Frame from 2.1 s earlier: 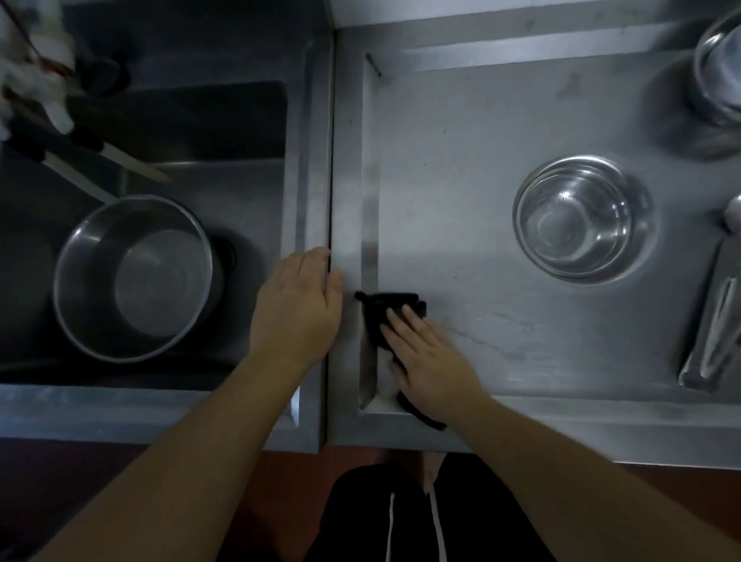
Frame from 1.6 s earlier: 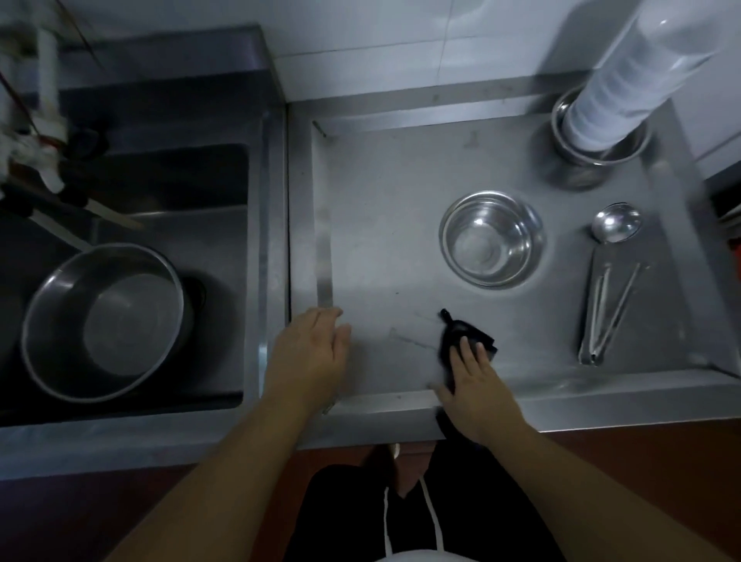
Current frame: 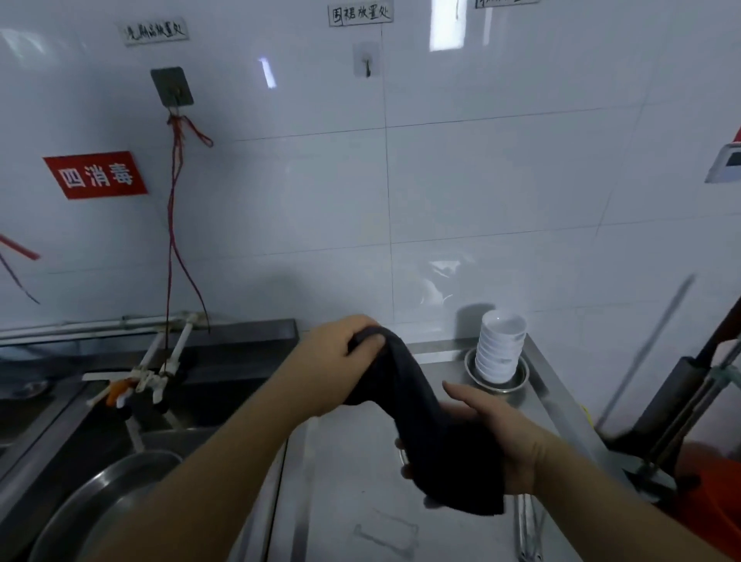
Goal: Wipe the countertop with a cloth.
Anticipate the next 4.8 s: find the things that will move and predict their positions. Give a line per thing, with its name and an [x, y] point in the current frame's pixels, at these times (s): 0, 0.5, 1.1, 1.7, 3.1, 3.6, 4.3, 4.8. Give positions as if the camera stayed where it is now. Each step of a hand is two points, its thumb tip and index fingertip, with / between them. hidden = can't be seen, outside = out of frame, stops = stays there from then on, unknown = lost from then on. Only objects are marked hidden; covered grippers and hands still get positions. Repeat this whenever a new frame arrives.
dark cloth: [428, 423] [358, 373] [403, 375] [407, 365] [618, 472] outside outside outside
left hand: [377, 332]/[384, 343] [351, 289]/[361, 307] [344, 315]/[350, 328] [338, 297]/[341, 312] [510, 445]/[517, 460] outside outside outside
right hand: [437, 388]/[402, 412] [407, 356]/[392, 353] [416, 315]/[416, 339] [471, 381]/[479, 375] [730, 460]/[730, 460] outside outside outside

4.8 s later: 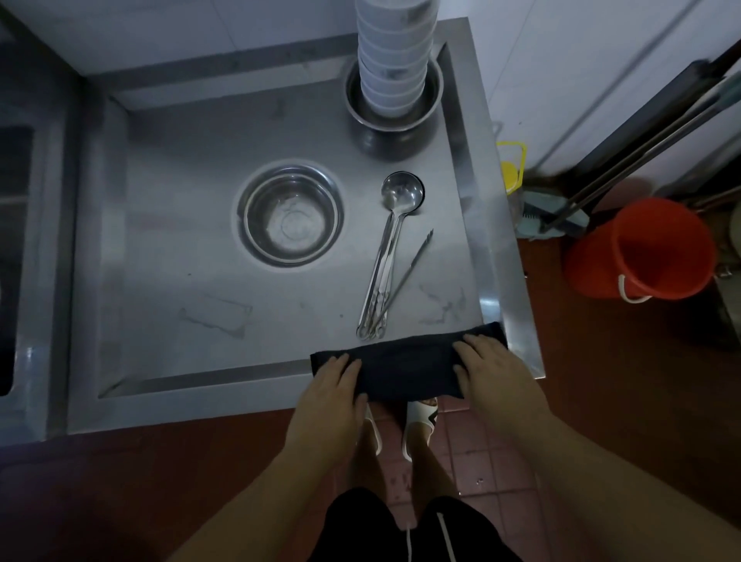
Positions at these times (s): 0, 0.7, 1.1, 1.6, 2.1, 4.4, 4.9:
metal tongs: [401, 284] [401, 284] [401, 284] [401, 284] [402, 272] [279, 276] [314, 224]
steel ladle: [389, 240] [389, 240] [389, 240] [389, 240] [389, 240] [408, 231] [418, 209]
left hand: [362, 390]/[355, 360] [344, 387]/[335, 351] [340, 363]/[323, 324] [377, 313]/[353, 292] [404, 299]/[372, 276] [280, 291]/[265, 277] [318, 248]/[296, 232]
right hand: [461, 367]/[462, 350] [463, 367]/[457, 332] [475, 366]/[470, 329] [450, 310]/[457, 279] [426, 312]/[438, 287] [411, 251]/[419, 258] [444, 233]/[449, 237]

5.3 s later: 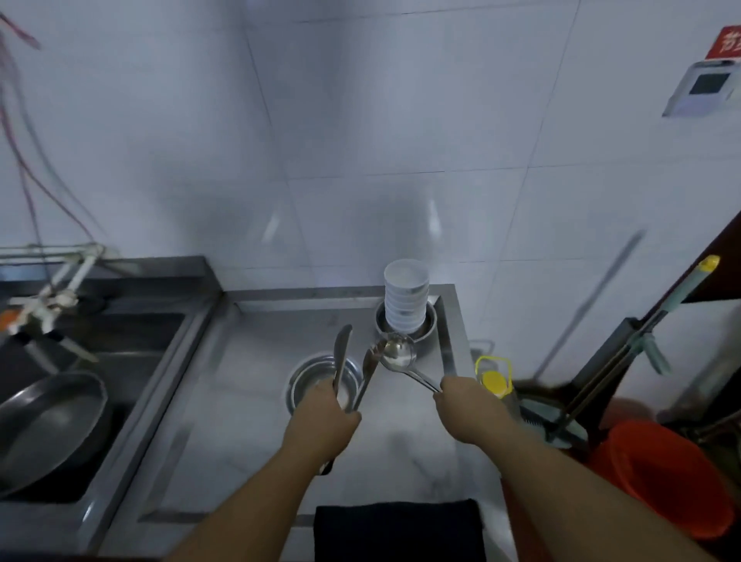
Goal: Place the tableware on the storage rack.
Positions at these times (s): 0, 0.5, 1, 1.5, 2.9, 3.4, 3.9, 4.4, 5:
metal tongs: [350, 388] [191, 527] outside hidden hidden hidden hidden hidden hidden
steel ladle: [420, 377] [308, 430] outside hidden hidden hidden hidden hidden hidden
left hand: [356, 411]/[341, 399] [221, 542]/[201, 537] outside unknown
right hand: [440, 395]/[448, 401] [333, 443]/[340, 451] outside unknown

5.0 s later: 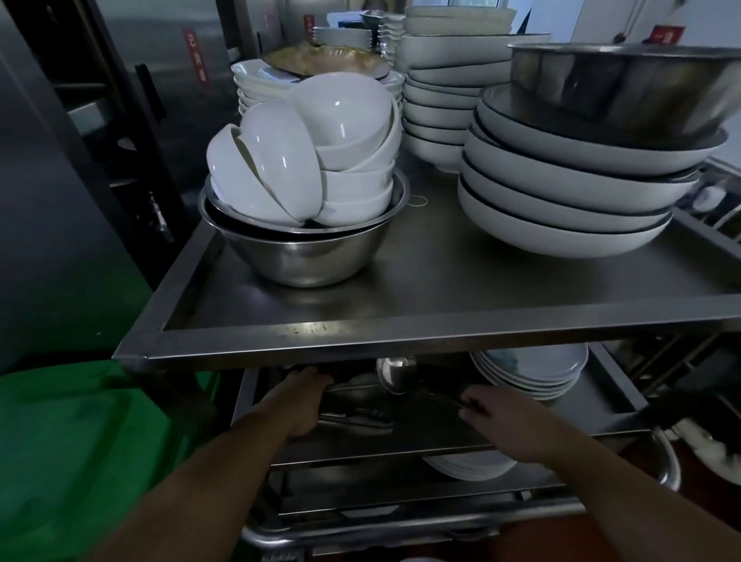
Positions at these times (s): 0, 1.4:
left hand: [316, 408]/[334, 387] [323, 423]/[323, 383]
right hand: [458, 411]/[468, 421] [450, 404]/[447, 401]

